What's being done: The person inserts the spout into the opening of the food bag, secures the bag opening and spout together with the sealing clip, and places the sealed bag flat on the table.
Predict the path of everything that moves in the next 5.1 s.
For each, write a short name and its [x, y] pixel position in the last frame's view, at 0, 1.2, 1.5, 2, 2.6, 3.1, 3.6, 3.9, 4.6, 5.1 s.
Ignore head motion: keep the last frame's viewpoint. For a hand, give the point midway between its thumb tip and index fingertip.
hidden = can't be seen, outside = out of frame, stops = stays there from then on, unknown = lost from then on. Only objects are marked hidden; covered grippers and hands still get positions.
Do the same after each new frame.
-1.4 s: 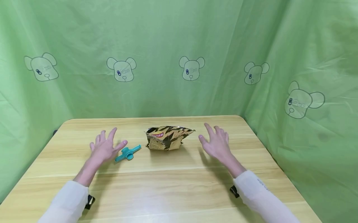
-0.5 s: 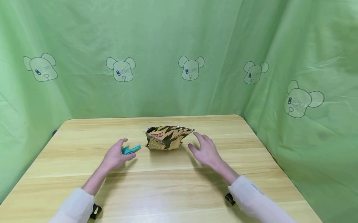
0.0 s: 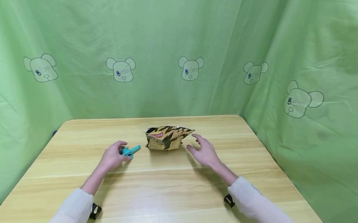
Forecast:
teal spout with cap: [128, 153] [131, 156] [138, 158] [148, 159] [155, 157] [156, 155] stops
teal sealing clip: [130, 152] [135, 155] [141, 156] [151, 158] [159, 155] [159, 154] [157, 157] stops
left hand: [139, 150] [142, 153] [149, 155] [158, 156] [165, 154] stops
right hand: [198, 139] [192, 146] [187, 149] [181, 154] [176, 153] [177, 151] stops

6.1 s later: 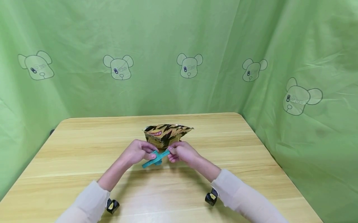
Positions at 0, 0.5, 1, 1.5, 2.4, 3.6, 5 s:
teal sealing clip: [157, 159] [157, 160] [159, 159] [158, 159] [160, 158] [163, 161] [164, 165]
right hand: [176, 149] [175, 150] [175, 150] [175, 151] [176, 150] [181, 155] [183, 155]

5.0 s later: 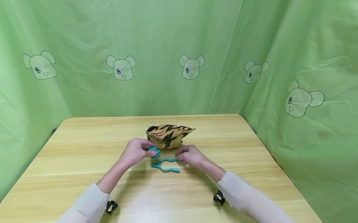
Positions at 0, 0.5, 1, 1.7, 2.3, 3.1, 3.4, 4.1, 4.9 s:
teal spout with cap: [154, 152] [154, 152] [154, 152] [154, 152] [150, 147] [144, 125] [147, 124] stops
left hand: [166, 149] [166, 149] [166, 149] [165, 148] [162, 144] [155, 122] [158, 121] [160, 123] [160, 125]
right hand: [185, 155] [181, 147] [176, 133] [175, 123] stops

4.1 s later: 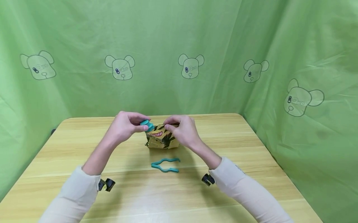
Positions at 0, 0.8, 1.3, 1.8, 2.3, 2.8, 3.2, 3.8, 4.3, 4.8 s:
left hand: [159, 123] [159, 125] [160, 125] [160, 126] [161, 126] [161, 125] [160, 126] [155, 128] [155, 142] [166, 159]

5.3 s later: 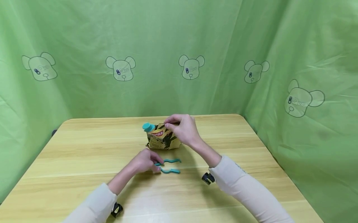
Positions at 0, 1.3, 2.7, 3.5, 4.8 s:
teal sealing clip: [166, 166] [166, 167] [141, 146] [132, 137] [146, 132]
left hand: [170, 166] [168, 169] [143, 148] [135, 141] [149, 135]

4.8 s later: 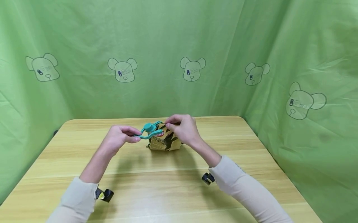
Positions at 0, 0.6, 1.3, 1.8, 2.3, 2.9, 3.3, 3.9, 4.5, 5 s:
left hand: [150, 136] [153, 134] [155, 130] stops

